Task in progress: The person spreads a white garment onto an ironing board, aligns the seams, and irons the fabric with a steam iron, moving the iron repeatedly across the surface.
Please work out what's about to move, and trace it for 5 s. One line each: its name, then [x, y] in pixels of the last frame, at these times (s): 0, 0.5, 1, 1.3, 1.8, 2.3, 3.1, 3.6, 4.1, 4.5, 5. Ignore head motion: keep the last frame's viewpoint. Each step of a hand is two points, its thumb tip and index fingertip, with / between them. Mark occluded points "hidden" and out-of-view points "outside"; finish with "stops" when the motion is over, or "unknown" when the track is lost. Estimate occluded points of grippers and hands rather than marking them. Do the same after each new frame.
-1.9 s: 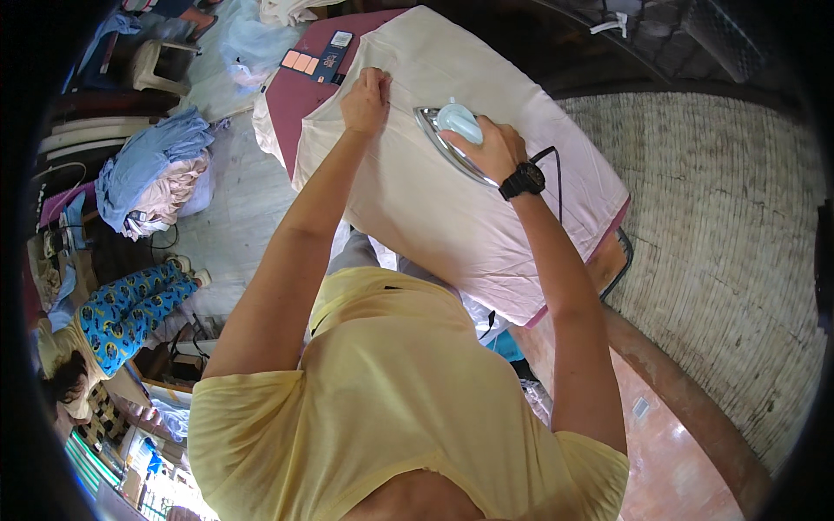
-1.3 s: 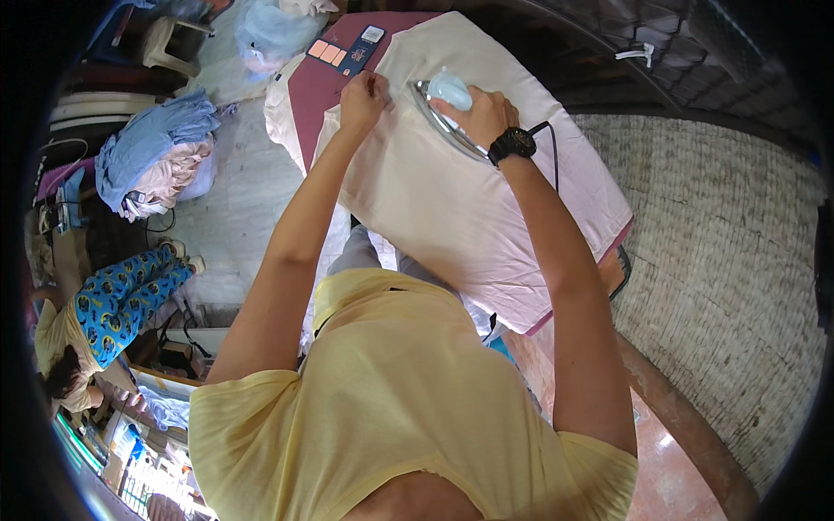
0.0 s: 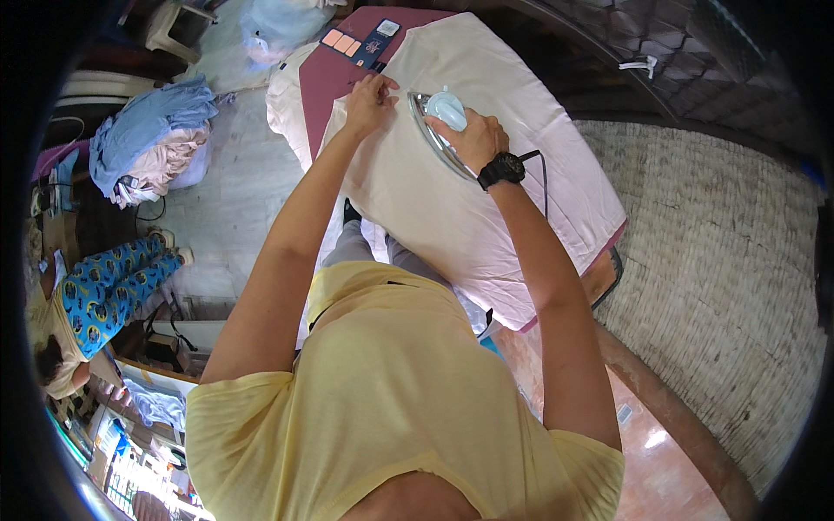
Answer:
white steam iron: [447, 130] [434, 126] [448, 143] [518, 203] [468, 146] [577, 270] [536, 204] [536, 208] [520, 189] [509, 178] [558, 240]
left hand: [392, 96]/[394, 87] [380, 90]/[386, 86] [395, 83]/[386, 81] [406, 98]/[388, 85] [390, 81]/[377, 80] [420, 80]/[402, 72] [413, 72]/[397, 71] stops
right hand: [429, 125]/[461, 121] [416, 124]/[447, 119] [435, 141]/[461, 132] [509, 204]/[531, 197] [464, 126]/[478, 139] [602, 267]/[596, 270] [555, 202]/[547, 217] [558, 215]/[551, 225] [535, 187]/[529, 200] [522, 171]/[515, 187] [575, 244]/[568, 250]

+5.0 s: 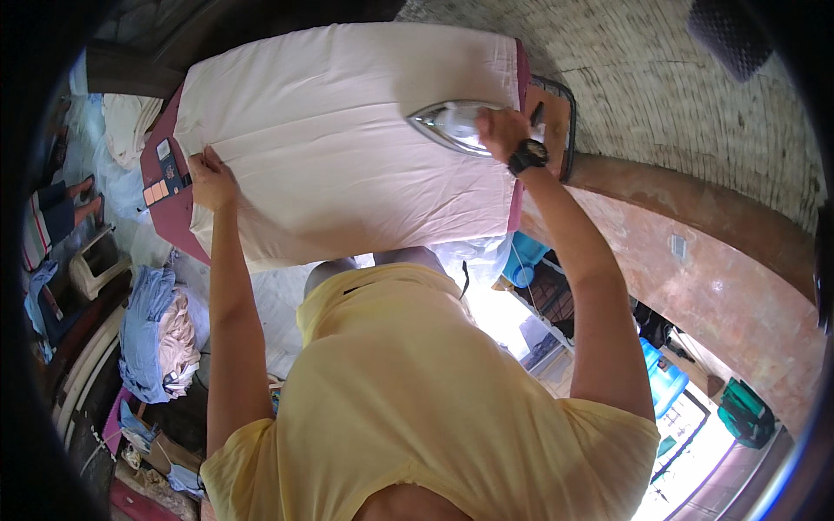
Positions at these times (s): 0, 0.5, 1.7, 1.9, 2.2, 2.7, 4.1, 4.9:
white steam iron: [464, 126] [458, 134] [488, 139] [489, 116] [490, 127] [487, 112] [485, 171] [472, 194]
white t-shirt: [354, 141] [358, 140] [354, 134] [357, 133] [359, 133] [359, 134] [371, 141] [346, 156]
left hand: [212, 145]/[206, 157] [212, 145]/[205, 157] [210, 148]/[204, 162] [211, 145]/[204, 159] [210, 147]/[203, 160] [211, 145]/[203, 158] [209, 146]/[201, 156] [213, 237]/[195, 243]
right hand: [482, 115]/[486, 125] [453, 125]/[474, 128] [493, 104]/[511, 119] [490, 88]/[513, 102] [492, 96]/[510, 114] [490, 82]/[507, 102] [483, 171]/[487, 171] [462, 210]/[482, 186]

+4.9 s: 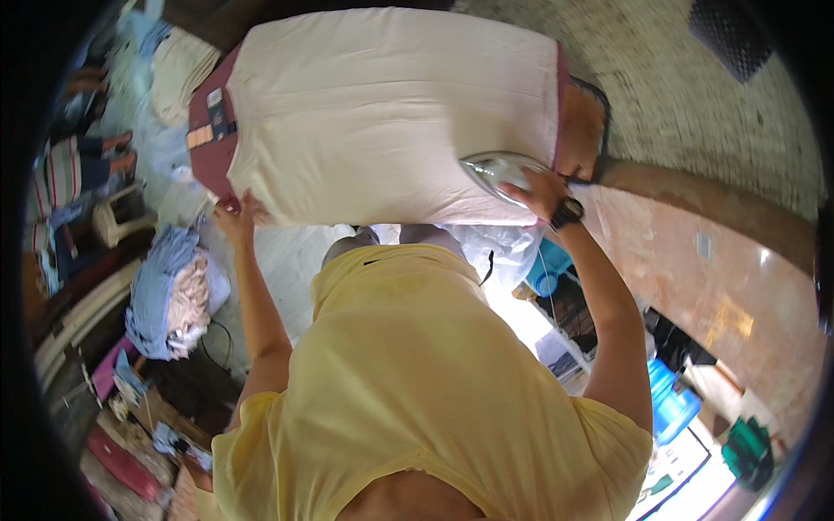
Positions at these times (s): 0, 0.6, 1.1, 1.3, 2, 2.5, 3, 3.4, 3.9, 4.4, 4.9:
white steam iron: [506, 177] [305, 163] [272, 175] [264, 185] [331, 193] [261, 211] [243, 195] [245, 204] [344, 199] [278, 199] [491, 198]
white t-shirt: [391, 120] [340, 131] [321, 135] [325, 139] [338, 135] [349, 128] [351, 121] [359, 120] [357, 115] [389, 128] [387, 139]
left hand: [246, 188]/[228, 192] [245, 186]/[241, 193] [242, 195]/[245, 198] [269, 211]/[273, 214] [266, 217]/[268, 219] [257, 227]/[264, 221] [256, 227]/[269, 215] [255, 229]/[270, 215] [264, 218]/[269, 219] [245, 225]/[257, 219] [255, 214]/[253, 222]
right hand: [496, 189]/[516, 173] [298, 168]/[307, 138] [264, 190]/[270, 158] [256, 197]/[264, 165] [329, 213]/[330, 181] [257, 226]/[265, 199] [239, 213]/[246, 180] [234, 217]/[239, 186] [342, 217]/[349, 188] [259, 225]/[278, 193] [500, 203]/[502, 201]

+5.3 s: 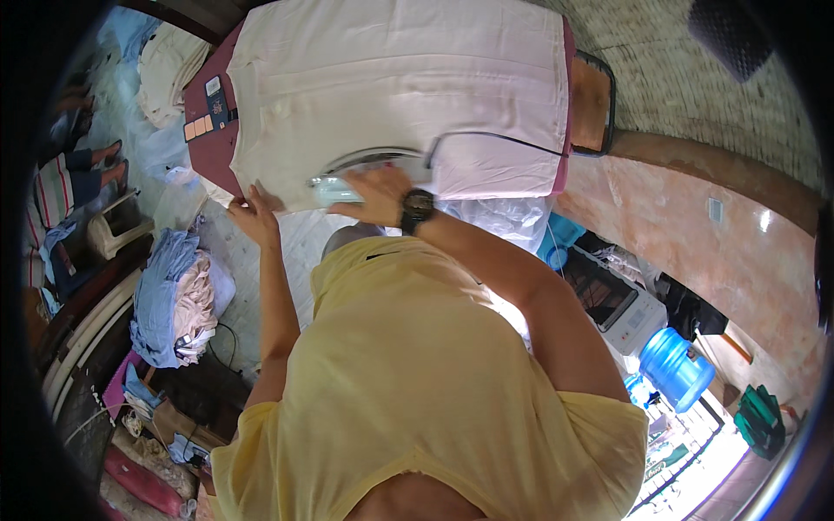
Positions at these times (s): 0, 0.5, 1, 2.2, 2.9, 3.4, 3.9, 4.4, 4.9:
white steam iron: [362, 180] [441, 123] [431, 124] [379, 183] [406, 168] [538, 191] [536, 172] [538, 142] [541, 149]
left hand: [253, 189]/[245, 194] [296, 158]/[287, 134] [292, 158]/[275, 135] [290, 157]/[278, 133] [289, 151]/[280, 129] [507, 96]/[521, 89] [539, 96]/[549, 92] [544, 80]/[556, 72] [542, 77]/[550, 68]
right hand: [340, 213]/[353, 180] [414, 141]/[435, 114] [431, 123]/[437, 123] [378, 192]/[387, 191] [386, 192]/[404, 167] [545, 182]/[557, 193] [551, 166]/[560, 176] [551, 142]/[562, 151] [555, 149]/[568, 158]

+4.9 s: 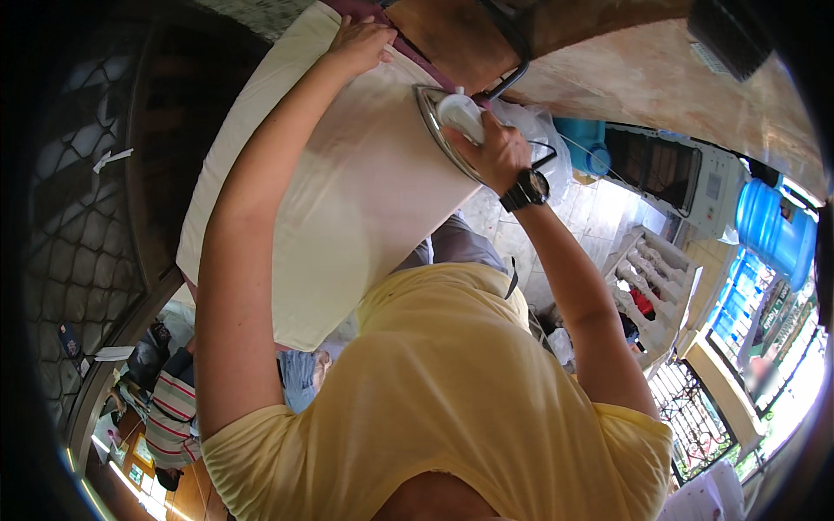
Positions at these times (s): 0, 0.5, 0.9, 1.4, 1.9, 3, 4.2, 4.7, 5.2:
white steam iron: [456, 128] [481, 102] [458, 33] [453, 41] [470, 46] stops
white t-shirt: [332, 176] [332, 176] [332, 176] [339, 166] [334, 169] [329, 168] [317, 163] [317, 167] [314, 159]
left hand: [387, 58]/[386, 40] [375, 44]/[372, 26] [252, 246]/[237, 244] [212, 288]/[201, 297] [201, 272]/[203, 274] [289, 325]/[284, 330] [402, 187]/[400, 186] [405, 197]/[401, 186] [394, 184]/[391, 177]
right hand: [452, 138]/[481, 123] [468, 69]/[489, 67] [428, 2]/[469, 8] [430, 15]/outside [368, 33]/[376, 22] [463, 129]/[474, 119] [454, 119]/[465, 115] [430, 173]/[424, 172] [427, 154]/[414, 150]

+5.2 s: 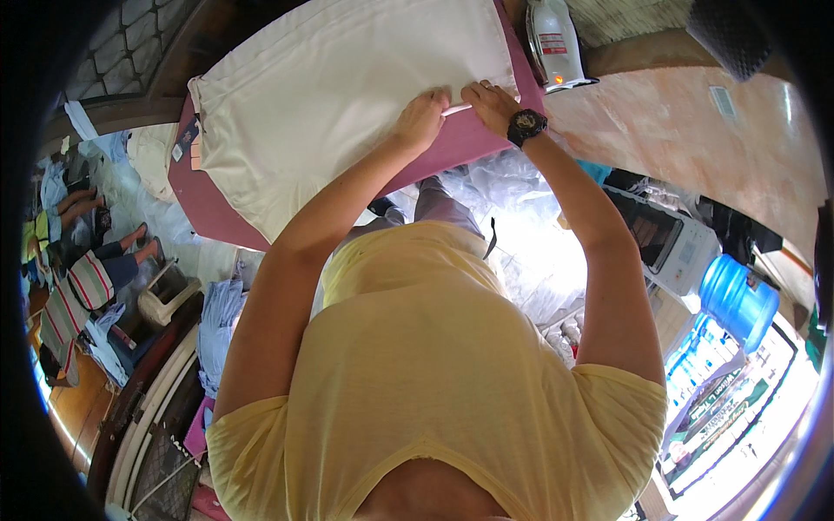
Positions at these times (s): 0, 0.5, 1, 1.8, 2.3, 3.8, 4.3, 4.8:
white steam iron: [553, 44] [553, 44] [553, 44] [553, 44] [553, 44] [553, 44] [547, 34] [497, 58]
white t-shirt: [349, 89] [349, 88] [355, 76] [363, 84] [364, 81] [367, 79] [359, 82] [358, 83]
left hand: [441, 113]/[442, 104] [454, 119]/[454, 112] [434, 112]/[437, 96] [464, 142]/[464, 118] [495, 139]/[497, 112] [506, 134]/[507, 105] [515, 136]/[513, 104] [509, 147]/[508, 121]
right hand: [477, 104]/[469, 96] [500, 101]/[493, 95] [498, 93]/[487, 85] [503, 118]/[495, 107] [512, 109]/[513, 101] [514, 101]/[512, 93] outside/[547, 10] [482, 34]/[504, 40]

